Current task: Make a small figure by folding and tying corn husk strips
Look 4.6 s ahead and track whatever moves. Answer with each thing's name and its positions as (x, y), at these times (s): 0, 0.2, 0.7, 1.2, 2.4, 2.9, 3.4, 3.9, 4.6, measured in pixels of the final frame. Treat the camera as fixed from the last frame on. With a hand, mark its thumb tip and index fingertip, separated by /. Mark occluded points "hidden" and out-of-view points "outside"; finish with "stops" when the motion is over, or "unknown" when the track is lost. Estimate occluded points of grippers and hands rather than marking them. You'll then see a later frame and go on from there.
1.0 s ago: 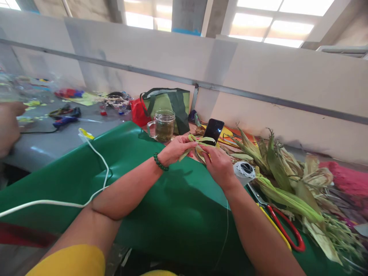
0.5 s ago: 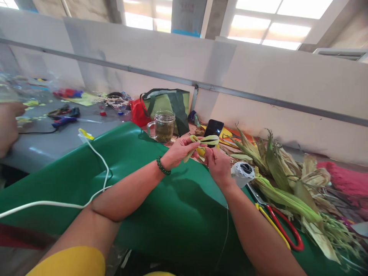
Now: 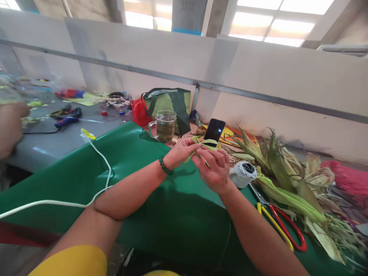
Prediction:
pale green folded corn husk figure: (201, 144) (203, 145) (203, 146) (203, 146) (205, 147) (204, 145) (208, 148) (207, 149) (205, 148)
left hand: (206, 145)/(206, 144) (208, 148)/(208, 146) (211, 150)/(211, 150) (211, 153)/(210, 151) (209, 154)/(209, 156) (211, 149)/(207, 153) (208, 151)/(200, 158) (209, 153)/(201, 158) (206, 151)/(203, 157)
right hand: (197, 156)/(191, 158) (195, 156)/(190, 159) (206, 147)/(207, 151) (207, 146)/(210, 151) (208, 148)/(209, 149) (209, 151)/(203, 149) (216, 144)/(214, 149) (210, 150)/(209, 151) (210, 149)/(206, 149)

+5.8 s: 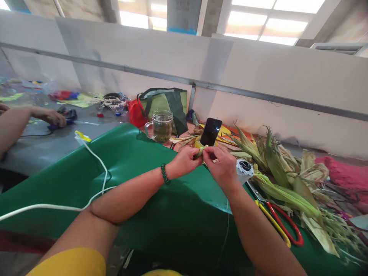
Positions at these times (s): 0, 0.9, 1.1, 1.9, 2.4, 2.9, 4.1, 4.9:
pale green folded corn husk figure: (202, 152) (202, 155) (208, 161) (205, 156) (202, 149) (197, 140) (208, 151) (203, 139)
right hand: (205, 151)/(202, 154) (204, 152)/(203, 155) (206, 150)/(205, 153) (209, 153)/(210, 156) (208, 152)/(209, 154) (207, 146)/(207, 157) (210, 147)/(210, 150) (203, 148)/(205, 162)

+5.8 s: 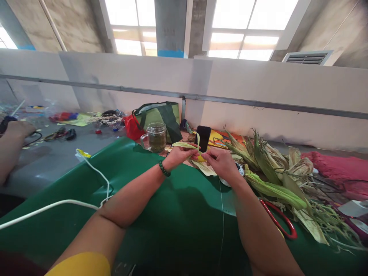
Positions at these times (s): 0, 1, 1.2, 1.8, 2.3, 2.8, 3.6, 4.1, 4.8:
pale green folded corn husk figure: (191, 146) (197, 154) (201, 156) (197, 160) (196, 158) (199, 160) (198, 156) (202, 146) (199, 147)
left hand: (202, 151)/(200, 148) (205, 151)/(207, 159) (207, 158)/(204, 158) (203, 164)/(199, 163) (202, 165)/(199, 165) (204, 174)/(201, 176) (202, 157)/(199, 153) (202, 147)/(201, 155) (204, 152)/(199, 153)
right hand: (202, 154)/(205, 162) (206, 147)/(209, 153) (204, 148)/(206, 152) (203, 151)/(207, 154) (202, 159)/(203, 163) (199, 154)/(202, 160) (197, 162)/(203, 160) (205, 148)/(209, 148) (198, 153)/(200, 147)

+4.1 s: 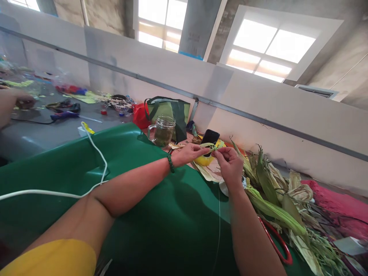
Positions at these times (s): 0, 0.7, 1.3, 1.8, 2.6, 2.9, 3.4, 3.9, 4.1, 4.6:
pale green folded corn husk figure: (210, 148) (208, 148) (203, 153) (210, 151) (205, 148) (208, 161) (204, 155) (200, 162) (200, 162) (195, 162)
left hand: (211, 148)/(207, 157) (214, 153)/(206, 154) (206, 158)/(200, 162) (205, 146)/(202, 149) (211, 155)/(211, 157) (202, 162)/(201, 166) (202, 150)/(202, 156) (202, 155)/(202, 159) (202, 159)/(201, 163) (195, 160)/(196, 163)
right hand: (214, 150)/(218, 151) (206, 154)/(208, 149) (215, 154)/(215, 151) (209, 154)/(208, 158) (208, 156)/(205, 161) (203, 160)/(205, 155) (216, 154)/(211, 155) (209, 159)/(206, 160) (219, 155)/(211, 151) (216, 153)/(212, 150)

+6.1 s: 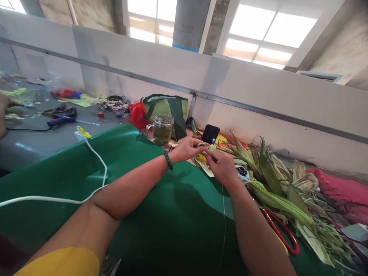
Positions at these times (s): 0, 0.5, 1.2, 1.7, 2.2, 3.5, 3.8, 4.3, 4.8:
left hand: (209, 149)/(210, 148) (210, 147)/(209, 146) (214, 150)/(214, 148) (215, 149)/(213, 148) (206, 143)/(203, 142) (212, 153)/(207, 153) (215, 153)/(208, 154) (212, 148)/(208, 149) (214, 155)/(210, 155)
right hand: (205, 153)/(202, 158) (202, 154)/(197, 155) (209, 147)/(210, 151) (210, 146)/(210, 152) (213, 153)/(203, 153) (208, 151)/(210, 158) (210, 152)/(209, 153) (211, 148)/(210, 147) (209, 148)/(210, 150)

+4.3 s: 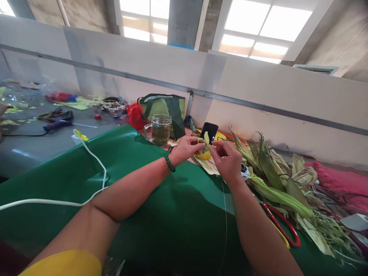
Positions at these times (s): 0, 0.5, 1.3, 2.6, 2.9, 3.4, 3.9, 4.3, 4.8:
left hand: (211, 146)/(207, 147) (213, 152)/(209, 153) (212, 153)/(207, 154) (211, 147)/(206, 146) (212, 149)/(206, 148) (211, 151)/(204, 151) (210, 142)/(203, 143) (210, 144)/(205, 143) (214, 149)/(206, 148)
right hand: (209, 146)/(209, 145) (208, 146)/(209, 148) (212, 145)/(215, 145) (212, 154)/(212, 155) (214, 151)/(213, 151) (208, 149)/(207, 148) (214, 142)/(219, 141) (217, 142)/(222, 139) (218, 142)/(220, 150)

